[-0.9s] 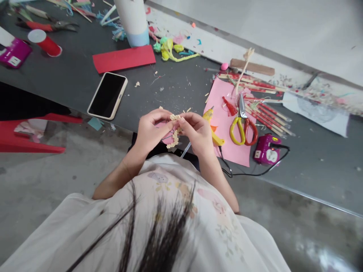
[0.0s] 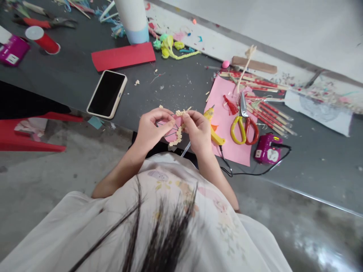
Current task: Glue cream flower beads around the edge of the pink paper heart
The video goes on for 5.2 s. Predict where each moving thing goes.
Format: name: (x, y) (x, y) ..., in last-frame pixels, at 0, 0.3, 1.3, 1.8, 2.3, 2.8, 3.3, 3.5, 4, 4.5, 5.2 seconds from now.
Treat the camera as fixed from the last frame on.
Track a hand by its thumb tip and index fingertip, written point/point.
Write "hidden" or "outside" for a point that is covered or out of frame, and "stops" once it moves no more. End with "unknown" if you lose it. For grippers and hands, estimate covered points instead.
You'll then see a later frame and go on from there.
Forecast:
pink paper heart: (171, 131) (172, 133) (176, 128) (174, 127) (173, 127) (172, 125) (170, 121) (172, 120) (174, 123) (175, 128) (171, 123)
cream flower bead strip: (180, 128) (183, 131) (183, 125) (182, 125) (179, 125) (182, 122) (196, 116) (200, 116) (195, 116) (176, 114) (172, 111)
left hand: (174, 122)/(173, 124) (163, 104)/(158, 113) (174, 123)/(174, 122) (172, 122)/(172, 122) (172, 120)/(172, 121) (169, 119)/(169, 120) (165, 119)/(164, 117) (168, 120)/(165, 118) (172, 120)/(171, 121) (184, 130)/(182, 124) (177, 123)/(172, 116)
right hand: (181, 112)/(181, 118) (180, 117)/(179, 119) (182, 118)/(183, 114) (183, 117)/(182, 114) (180, 117)/(181, 113) (184, 115)/(184, 111) (198, 112)/(197, 106) (203, 114)/(202, 105) (196, 112)/(194, 106) (178, 115)/(174, 108) (183, 122)/(180, 117)

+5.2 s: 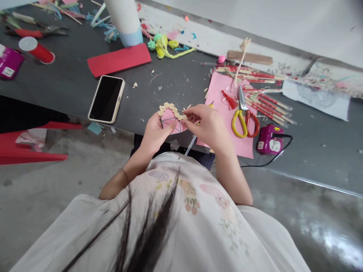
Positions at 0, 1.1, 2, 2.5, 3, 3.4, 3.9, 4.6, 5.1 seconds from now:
pink paper heart: (173, 123) (172, 121) (172, 121) (172, 122) (174, 120) (174, 121) (175, 124) (172, 115) (170, 106)
cream flower bead strip: (174, 110) (182, 109) (188, 104) (189, 105) (193, 105) (193, 104) (191, 106) (179, 100) (165, 109)
left hand: (179, 122)/(174, 115) (175, 124)/(173, 116) (175, 124)/(173, 117) (176, 124)/(173, 118) (179, 122)/(172, 116) (178, 121)/(172, 115) (174, 123)/(167, 109) (170, 119)/(172, 114) (179, 117)/(176, 119)
right hand: (185, 121)/(181, 116) (183, 122)/(181, 119) (185, 121)/(183, 117) (186, 122)/(183, 117) (189, 122)/(187, 116) (189, 122)/(186, 116) (189, 124)/(186, 122) (183, 118)/(183, 114) (182, 119)/(176, 115)

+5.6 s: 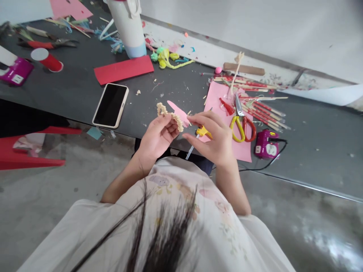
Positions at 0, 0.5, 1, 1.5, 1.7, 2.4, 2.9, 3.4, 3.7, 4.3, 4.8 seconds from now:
pink paper heart: (179, 113) (185, 121) (185, 125) (187, 125) (188, 127) (188, 126) (183, 126) (182, 127) (183, 126) (198, 120) (197, 122)
cream flower bead strip: (170, 116) (177, 124) (176, 126) (178, 128) (176, 128) (176, 128) (172, 129) (171, 130) (173, 129) (196, 112) (187, 115)
left hand: (171, 113)/(173, 119) (176, 119)/(177, 123) (178, 122)/(177, 127) (181, 125)/(175, 132) (179, 124)/(174, 131) (180, 125)/(176, 129) (176, 125)/(173, 129) (177, 123)/(170, 133) (177, 126)/(175, 129) (191, 146)/(186, 161) (186, 124)/(184, 117)
right hand: (187, 134)/(186, 120) (187, 132)/(182, 128) (186, 131)/(180, 128) (188, 128)/(182, 128) (188, 129)/(179, 126) (186, 127)/(179, 127) (186, 130)/(176, 131) (181, 128)/(175, 129) (185, 131)/(175, 131) (201, 110)/(200, 111) (190, 113)/(190, 114)

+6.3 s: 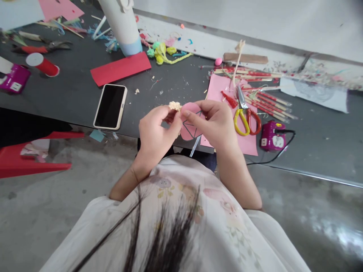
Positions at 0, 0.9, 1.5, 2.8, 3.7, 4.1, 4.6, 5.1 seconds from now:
pink paper heart: (191, 122) (192, 122) (193, 124) (187, 122) (165, 127) (165, 127) (168, 129) (171, 128)
cream flower bead strip: (175, 108) (178, 107) (177, 110) (150, 112) (169, 117) (169, 115) (172, 110) (172, 117)
left hand: (180, 114)/(180, 117) (181, 113)/(181, 119) (182, 113)/(182, 115) (151, 105)/(152, 109) (170, 121)/(168, 121) (156, 121)/(156, 111) (167, 144)/(170, 137) (167, 147)/(171, 140)
right hand: (182, 111)/(183, 115) (183, 109)/(183, 113) (185, 112)/(182, 115) (189, 116)/(188, 109) (172, 118)/(174, 124) (177, 115)/(178, 118) (184, 112)/(187, 114) (183, 117)/(185, 120)

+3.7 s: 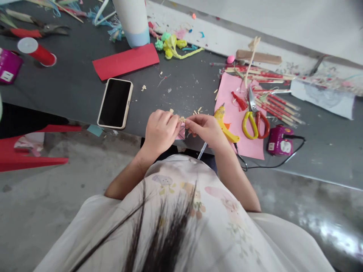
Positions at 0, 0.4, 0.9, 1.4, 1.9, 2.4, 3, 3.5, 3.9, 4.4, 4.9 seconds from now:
cream flower bead strip: (180, 119) (179, 116) (185, 111) (183, 119) (179, 123) stops
left hand: (180, 123)/(177, 122) (167, 123)/(166, 111) (174, 145)/(177, 138) (175, 149)/(179, 141) (171, 147)/(174, 144) (165, 137)/(165, 133) (171, 135)/(168, 136) (181, 146)/(182, 141) (185, 148)/(185, 143) (185, 146)/(186, 142) (180, 143)/(183, 141)
right hand: (184, 120)/(184, 126) (188, 116)/(188, 119) (197, 114)/(199, 115) (195, 120)/(196, 122) (190, 123)/(188, 123) (198, 127)/(196, 123) (196, 127)/(195, 128) (187, 126)/(183, 123) (185, 125)/(181, 125) (185, 123)/(181, 122) (202, 120)/(200, 120)

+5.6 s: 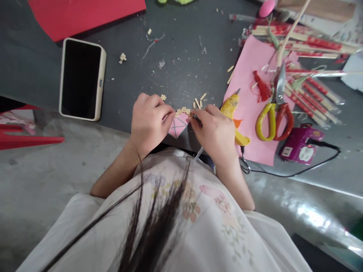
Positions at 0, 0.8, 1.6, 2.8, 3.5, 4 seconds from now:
cream flower bead strip: (180, 112) (179, 110) (163, 116) stops
left hand: (176, 112)/(173, 114) (172, 108)/(171, 110) (151, 125)/(151, 122) (159, 125)/(153, 117) (157, 125)/(150, 118) (143, 125)/(144, 121)
right hand: (193, 118)/(191, 118) (195, 107)/(191, 110) (191, 115)/(192, 115) (189, 118)/(190, 117) (189, 123)/(190, 118) (185, 137)/(183, 129)

